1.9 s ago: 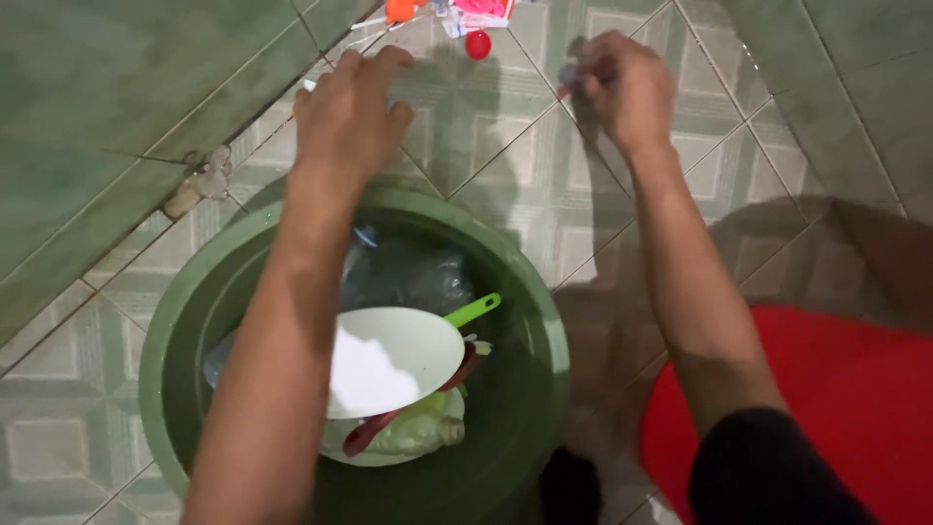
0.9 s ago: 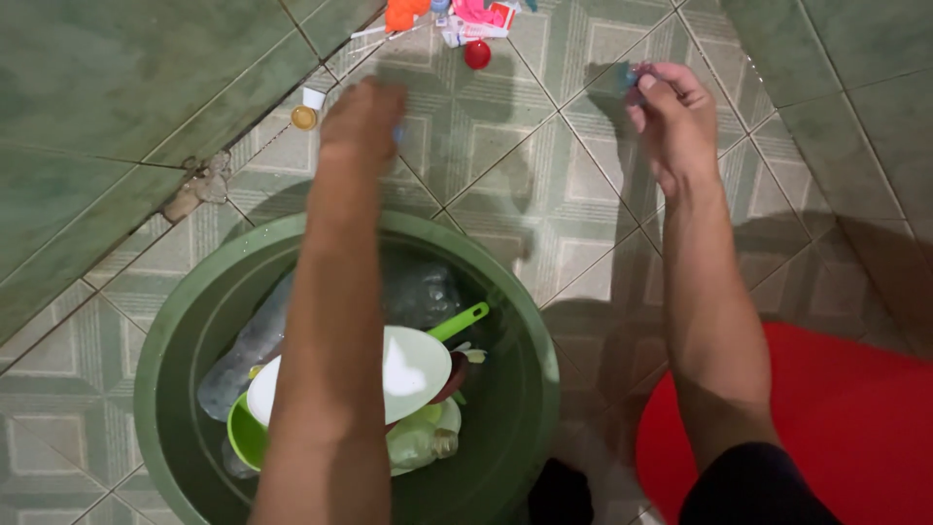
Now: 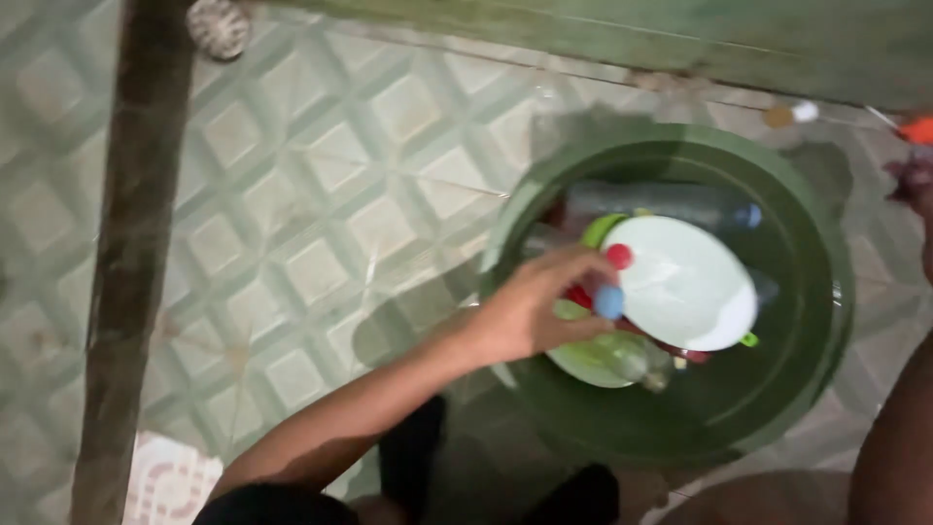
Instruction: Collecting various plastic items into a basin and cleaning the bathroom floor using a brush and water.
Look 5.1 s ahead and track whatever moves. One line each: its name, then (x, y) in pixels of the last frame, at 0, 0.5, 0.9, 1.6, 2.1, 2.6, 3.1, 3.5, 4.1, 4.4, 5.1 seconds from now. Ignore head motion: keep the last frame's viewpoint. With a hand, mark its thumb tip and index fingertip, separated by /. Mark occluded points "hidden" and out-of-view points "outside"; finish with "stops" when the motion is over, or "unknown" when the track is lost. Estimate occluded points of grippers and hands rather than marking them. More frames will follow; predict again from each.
blue bottle cap: (608, 302) (596, 321) (581, 306) (670, 305) (678, 305) (677, 389) stops
small blue plastic scraps: (900, 175) (578, 127) (257, 79) hidden hidden hidden hidden hidden hidden hidden hidden
bunch of orange, pink and white plastic packaging: (917, 131) (917, 131) (917, 131) outside outside outside (790, 354) (809, 375) stops
red bottle cap: outside outside outside outside outside outside outside outside outside outside (830, 295)
gold and white small caps: (789, 115) (789, 115) (789, 115) (789, 115) (789, 115) (789, 115) (789, 115) (789, 115) (774, 148) (768, 160) hidden
left hand: (606, 320)/(611, 272) (589, 348)/(593, 303) (580, 340)/(592, 295) (690, 312)/(738, 291) (710, 307)/(752, 289) (696, 307)/(733, 280) (708, 351)/(793, 287) (700, 372)/(751, 317) (795, 146)/(828, 148) (779, 142)/(802, 136) (720, 313)/(778, 280)
right hand: (867, 156)/(867, 153) (401, 86)/(405, 12) (727, 165)/(723, 156) (914, 200)/outside outside outside (813, 360)/(814, 314) outside outside outside (845, 310)/(855, 278)

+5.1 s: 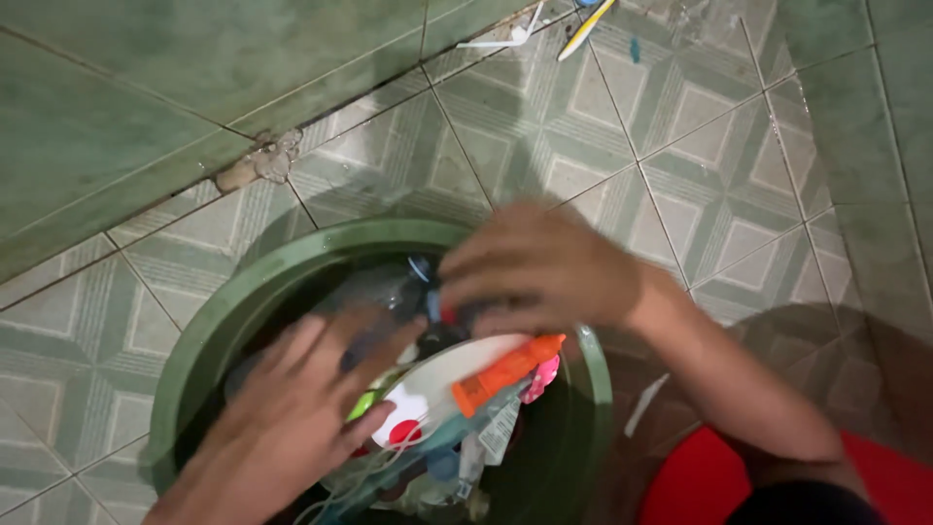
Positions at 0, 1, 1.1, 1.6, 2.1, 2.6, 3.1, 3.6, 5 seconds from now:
green plastic basin: (380, 408) (380, 408) (380, 408) (380, 408) (380, 408) (380, 408) (380, 408) (380, 408) (418, 445)
yellow and white toothbrush: (586, 28) (629, 59) (631, 61) (468, 384) stops
blue bottle cap: hidden hidden (630, 5) (469, 413) stops
white plastic straw: (501, 41) (501, 41) (501, 41) (501, 41) (501, 41) (502, 58) (503, 72) (506, 69) hidden
left hand: (384, 390)/(406, 320) (401, 173)/(385, 94) (399, 172)/(381, 96) (341, 153)/(353, 95) (332, 171)/(343, 124) (323, 171)/(326, 124) (284, 182)/(300, 149) (167, 311)/(211, 272) (253, 486)/(218, 462)

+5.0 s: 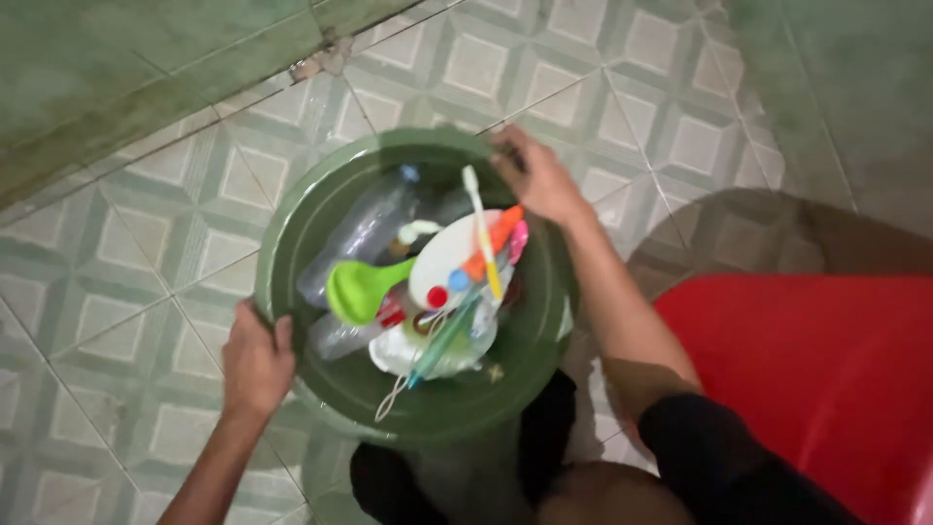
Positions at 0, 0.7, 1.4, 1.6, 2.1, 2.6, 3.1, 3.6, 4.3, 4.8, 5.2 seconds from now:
green plastic basin: (417, 286) (485, 318) stops
round metal drain cover: hidden outside outside outside outside outside outside outside outside (365, 275) (365, 275)
left hand: (287, 318)/(258, 300) (486, 275)/(464, 246) unknown
right hand: (504, 150)/(504, 141) (532, 180)/(540, 193) unknown

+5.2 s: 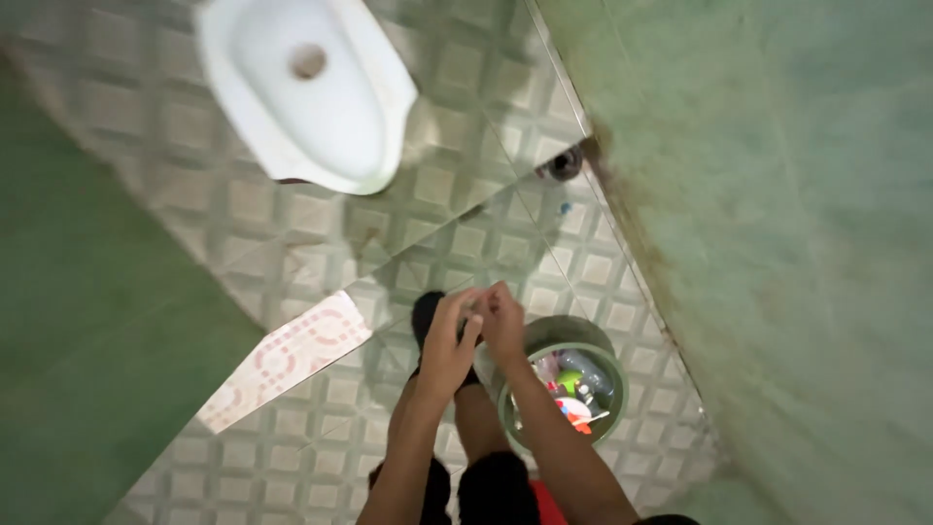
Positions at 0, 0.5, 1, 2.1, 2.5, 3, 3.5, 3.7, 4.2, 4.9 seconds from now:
blue scrub brush: (424, 261) (424, 261) (424, 261) (424, 261) (424, 261) (424, 261) (385, 302) (353, 366) outside outside
left hand: (475, 317)/(471, 290) outside/(421, 512) outside outside outside outside outside outside outside outside
right hand: (478, 293)/(484, 297) (491, 498)/(516, 448) outside outside (431, 386)/(437, 351) (437, 209)/(424, 188) (425, 248)/(429, 236) (436, 285)/(435, 274) outside outside

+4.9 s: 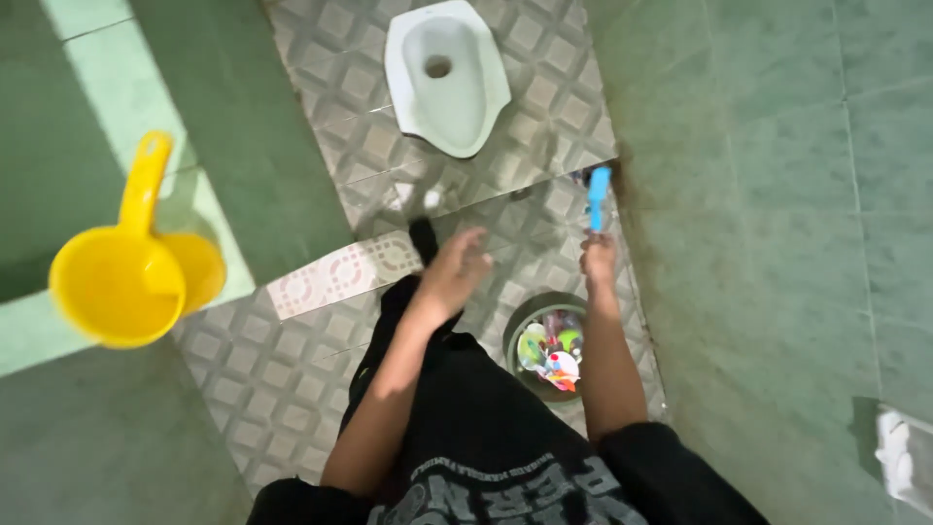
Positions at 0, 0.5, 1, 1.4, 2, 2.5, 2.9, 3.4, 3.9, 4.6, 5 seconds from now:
blue scrub brush: (598, 201) (578, 230) (428, 267) (369, 303) (303, 395) (314, 396) (388, 298) (584, 254) (884, 352) outside (914, 444)
yellow water dipper: (128, 280) (128, 280) (128, 280) (128, 280) (404, 120) (357, 173) (460, 123) (776, 321) outside (787, 480) (786, 475)
left hand: (482, 260)/(475, 229) (479, 291)/(473, 255) (460, 276)/(452, 277) (396, 324)/(401, 328) (346, 408)/(352, 414) (354, 414)/(363, 417) (412, 337)/(409, 331) (509, 277)/(514, 270) (724, 342)/(719, 325) (838, 446)/(828, 432) (817, 428)/(808, 417)
right hand: (598, 231)/(592, 231) (567, 238)/(570, 244) (476, 273)/(477, 267) (545, 193)/(553, 156) (473, 151)/(485, 116) (390, 203)/(399, 198) (492, 200)/(492, 198) (761, 401)/(760, 394) outside (827, 498)/(830, 503) (820, 498)/(814, 495)

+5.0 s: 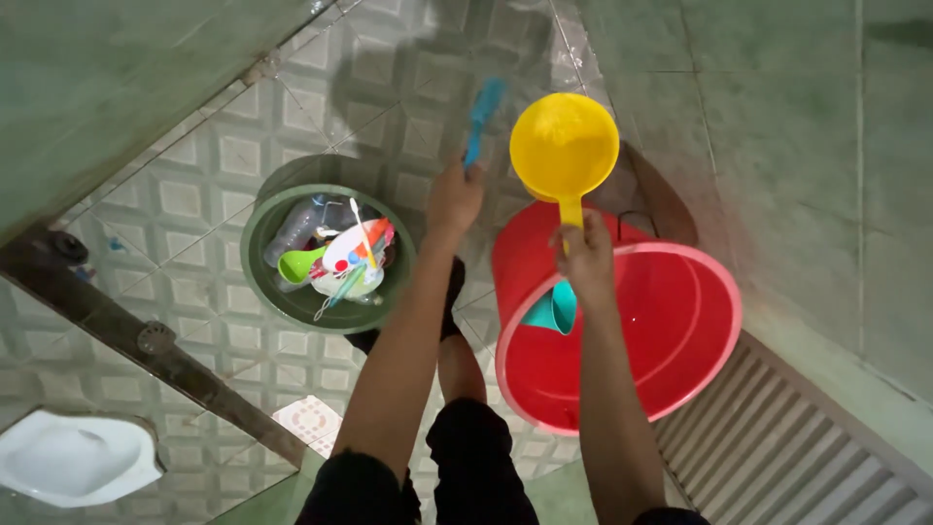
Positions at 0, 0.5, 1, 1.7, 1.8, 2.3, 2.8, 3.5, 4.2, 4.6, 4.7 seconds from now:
blue scrub brush: (480, 122) (445, 158) (445, 168) (414, 184) (408, 192) (376, 190) (349, 205) (299, 463) outside outside outside
yellow water dipper: (563, 147) (643, 142) (601, 30) (563, 93) (582, 88) outside (517, 60) (429, 300) outside outside outside
left hand: (478, 166)/(466, 158) (449, 184)/(439, 182) (453, 198)/(440, 196) (422, 210)/(410, 203) (420, 218)/(409, 217) (389, 217)/(375, 216) (367, 237)/(362, 238) (333, 469)/(332, 466) outside outside outside
right hand: (570, 223)/(567, 220) (637, 157)/(630, 149) (566, 58)/(566, 54) (580, 133)/(569, 124) (586, 117)/(579, 112) (596, 3)/outside (527, 151)/(529, 118) (488, 320)/(478, 305) outside outside outside

